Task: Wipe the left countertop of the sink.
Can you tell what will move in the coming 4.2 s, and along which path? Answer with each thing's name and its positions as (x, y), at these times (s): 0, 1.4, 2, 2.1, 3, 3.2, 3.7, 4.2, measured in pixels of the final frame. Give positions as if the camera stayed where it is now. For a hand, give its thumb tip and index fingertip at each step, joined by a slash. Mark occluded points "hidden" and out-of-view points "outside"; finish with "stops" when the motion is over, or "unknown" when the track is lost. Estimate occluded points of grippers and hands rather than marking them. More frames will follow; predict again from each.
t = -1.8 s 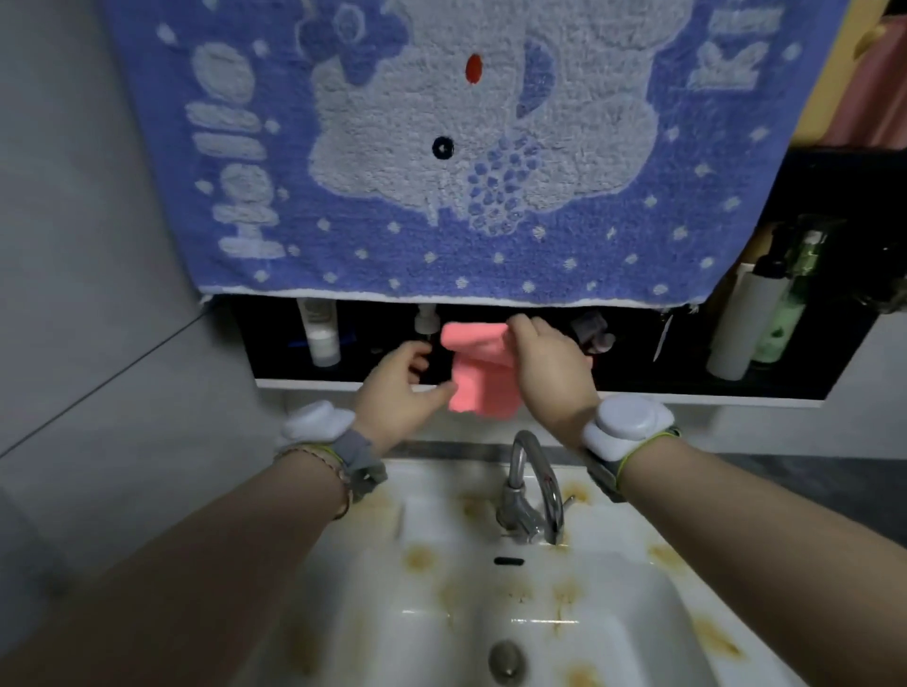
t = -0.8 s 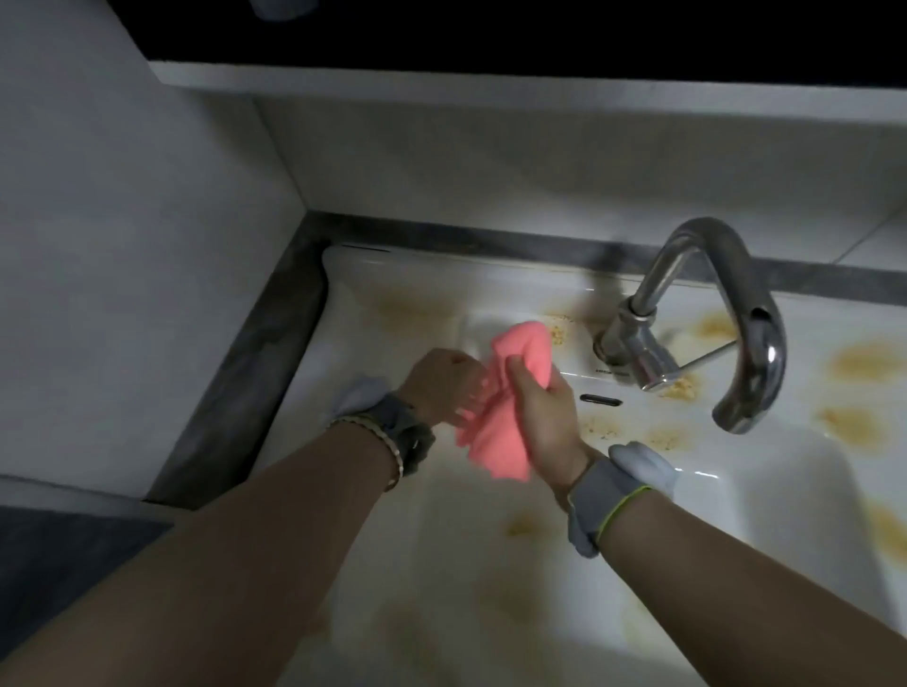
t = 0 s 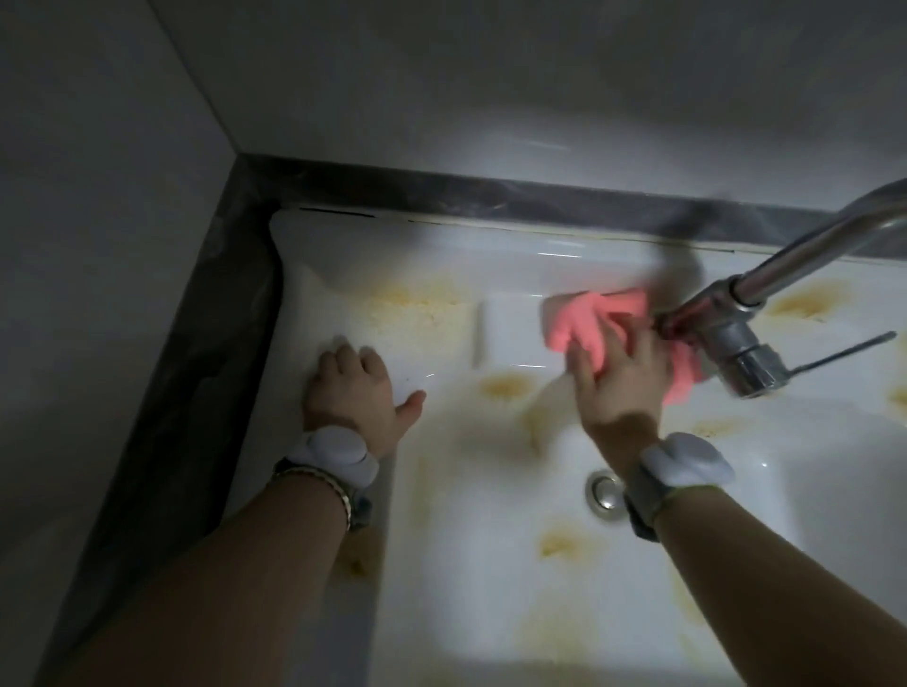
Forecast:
pink rag: (612, 329) (580, 299) (459, 263) (491, 241) (636, 283) (485, 256) (446, 258) (418, 315)
left hand: (421, 390)/(361, 345) (305, 394)/(310, 349) (305, 349)/(308, 339) (311, 362)/(317, 342) (312, 372)/(315, 351) (310, 364)/(318, 343) (306, 372)/(314, 343) (306, 416)/(300, 359)
right hand: (573, 346)/(594, 317) (569, 288)/(596, 275) (428, 277)/(437, 252) (461, 254)/(469, 220) (648, 275)/(663, 255) (452, 267)/(459, 214) (427, 308)/(383, 294) (382, 343)/(359, 301)

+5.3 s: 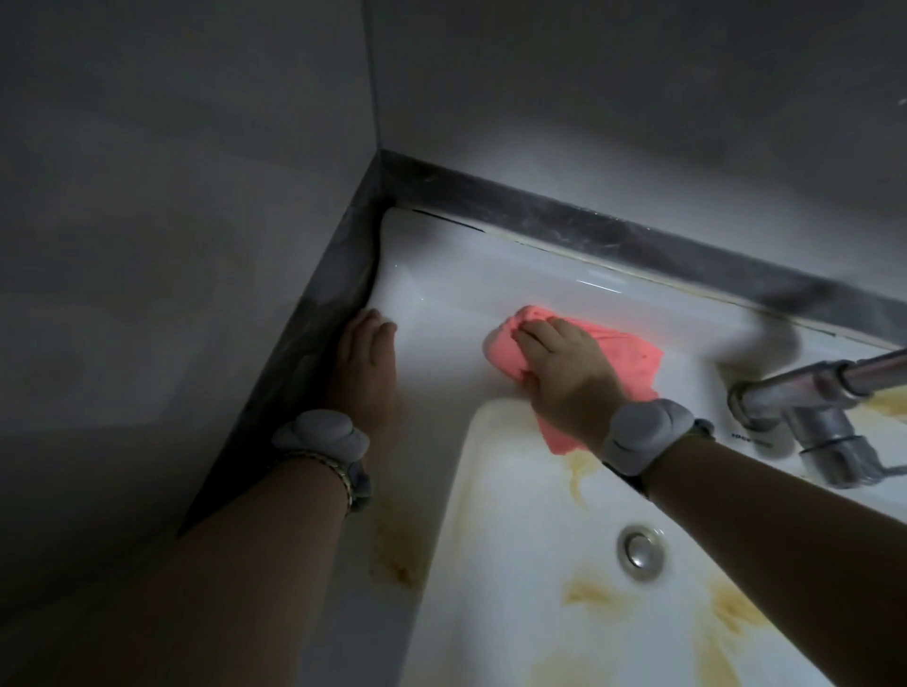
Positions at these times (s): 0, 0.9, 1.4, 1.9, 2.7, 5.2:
pink rag: (578, 357) (478, 376) (393, 499) (415, 434) (415, 404) outside
left hand: (375, 354)/(383, 340) (379, 371)/(387, 313) (246, 632)/outside (176, 626)/(171, 632) (187, 601)/(177, 601) outside
right hand: (529, 375)/(524, 335) (439, 386)/(449, 341) (372, 522)/(367, 460) (394, 456)/(394, 403) (365, 401)/(394, 359) outside

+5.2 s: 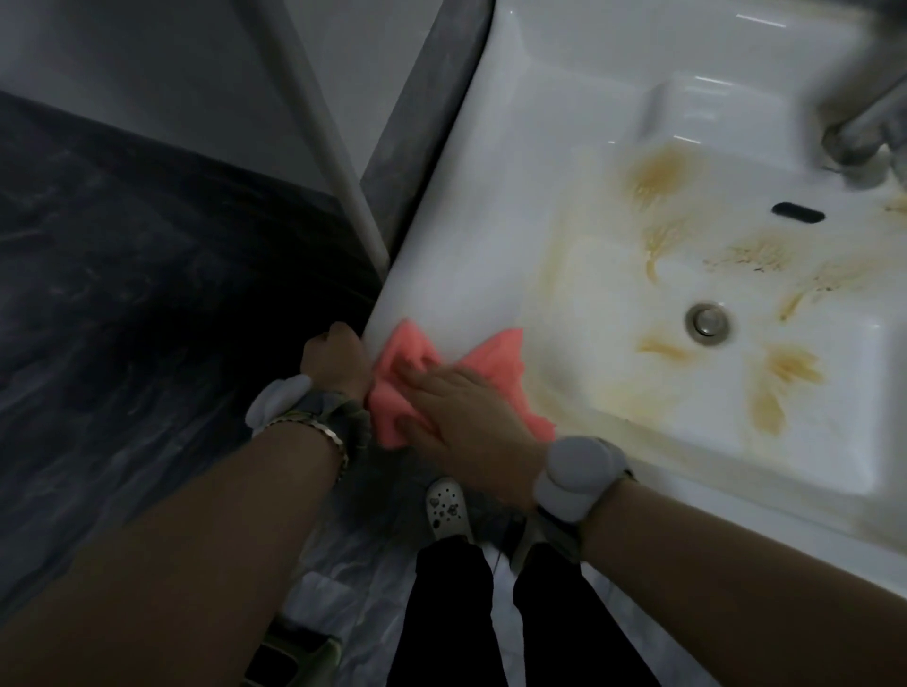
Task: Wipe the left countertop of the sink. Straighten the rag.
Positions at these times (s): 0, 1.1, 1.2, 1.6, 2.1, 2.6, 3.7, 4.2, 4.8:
pink rag: (451, 382) (605, 457) (667, 475) (624, 460) (552, 376) (568, 381) (772, 326) (791, 347) (782, 277)
left hand: (341, 338)/(342, 349) (471, 324)/(458, 307) (504, 308)/(487, 268) (507, 310)/(483, 265) (511, 307)/(487, 263) (508, 306)/(485, 261) (615, 242)/(609, 279) (776, 235)/(781, 263) (737, 246)/(715, 238)
right hand: (397, 416)/(383, 362) (552, 430)/(562, 445) (608, 428)/(623, 452) (571, 425)/(576, 447) (534, 365)/(545, 336) (533, 382)/(529, 353) (865, 251)/(765, 260) (808, 332)/(739, 266) (810, 320)/(851, 290)

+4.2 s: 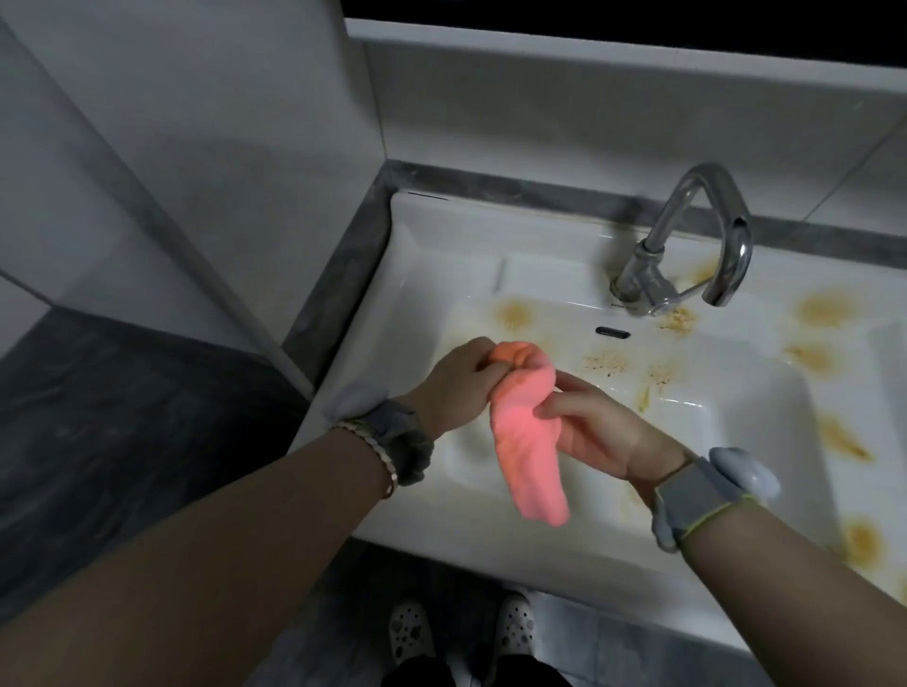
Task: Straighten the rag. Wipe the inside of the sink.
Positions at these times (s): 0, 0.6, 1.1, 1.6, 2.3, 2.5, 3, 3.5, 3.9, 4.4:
pink rag: (526, 425) (525, 383) (550, 392) (555, 391) (531, 355) (513, 380) (445, 438) (447, 392) (446, 381) (448, 380)
left hand: (508, 361)/(498, 378) (484, 369)/(472, 365) (570, 426)/(564, 414) (534, 356)/(524, 329) (523, 296)/(513, 296) (501, 318)/(490, 321) (425, 339)/(434, 332) (425, 338)/(432, 327) stops
right hand: (532, 415)/(498, 379) (560, 407)/(575, 387) (562, 367)/(528, 382) (596, 355)/(573, 353) (587, 335)/(576, 345) (521, 354)/(507, 358) (446, 409)/(444, 403) (436, 384)/(434, 366) (438, 368)/(444, 357) (444, 363)/(442, 351)

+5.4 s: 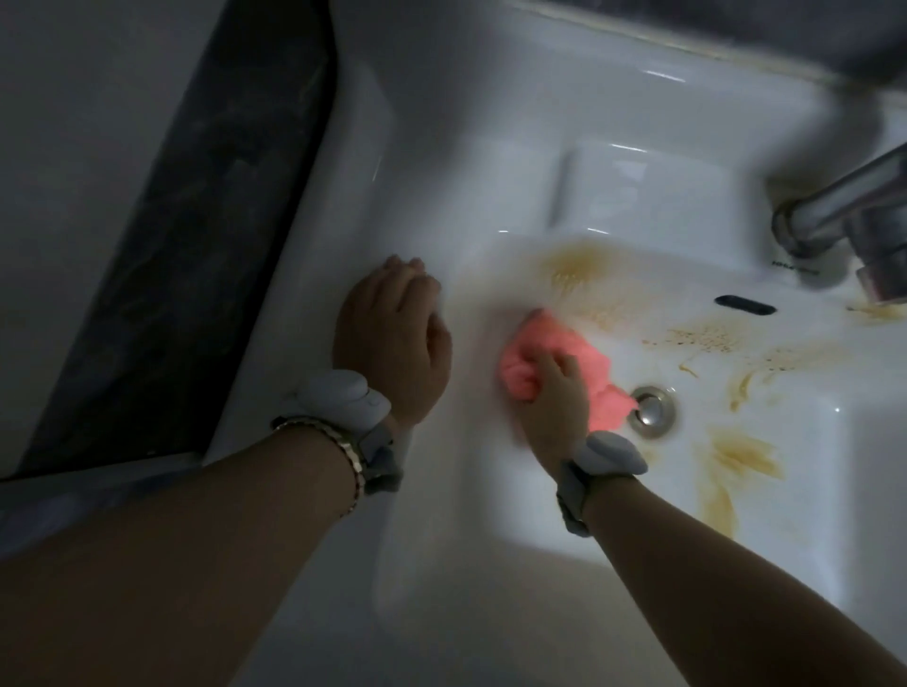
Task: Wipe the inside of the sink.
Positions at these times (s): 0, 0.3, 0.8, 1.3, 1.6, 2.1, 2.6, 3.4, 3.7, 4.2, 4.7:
pink rag: (558, 365) (610, 269) (588, 271) (584, 300) (538, 268) (727, 339) (672, 340) (598, 380) (602, 466) (663, 506) (658, 468)
left hand: (431, 318)/(432, 290) (447, 302)/(448, 239) (447, 304)/(446, 241) (448, 302)/(445, 240) (446, 304)/(444, 241) (451, 296)/(445, 238) (457, 298)/(443, 237) (457, 295)/(441, 236) (454, 294)/(438, 232) stops
right hand: (525, 381)/(515, 357) (626, 279)/(651, 240) (562, 295)/(550, 287) (539, 305)/(530, 314) (516, 315)/(504, 297) (704, 411)/(676, 385) (651, 386)/(635, 375) (569, 385)/(561, 354) (589, 434)/(575, 434) (643, 457)/(626, 478) (651, 436)/(659, 418)

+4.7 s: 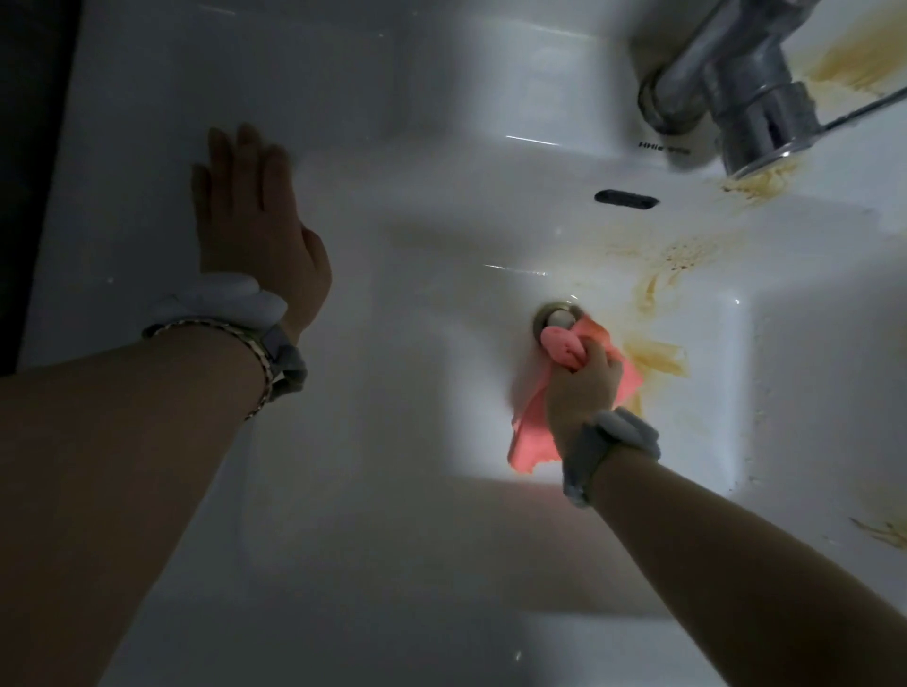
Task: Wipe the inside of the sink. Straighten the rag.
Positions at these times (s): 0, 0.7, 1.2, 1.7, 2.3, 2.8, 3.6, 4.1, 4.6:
pink rag: (567, 385) (562, 345) hidden hidden (421, 512) (579, 577) (896, 503) (888, 479) (832, 479)
right hand: (558, 354)/(568, 335) (546, 353)/(539, 333) unknown

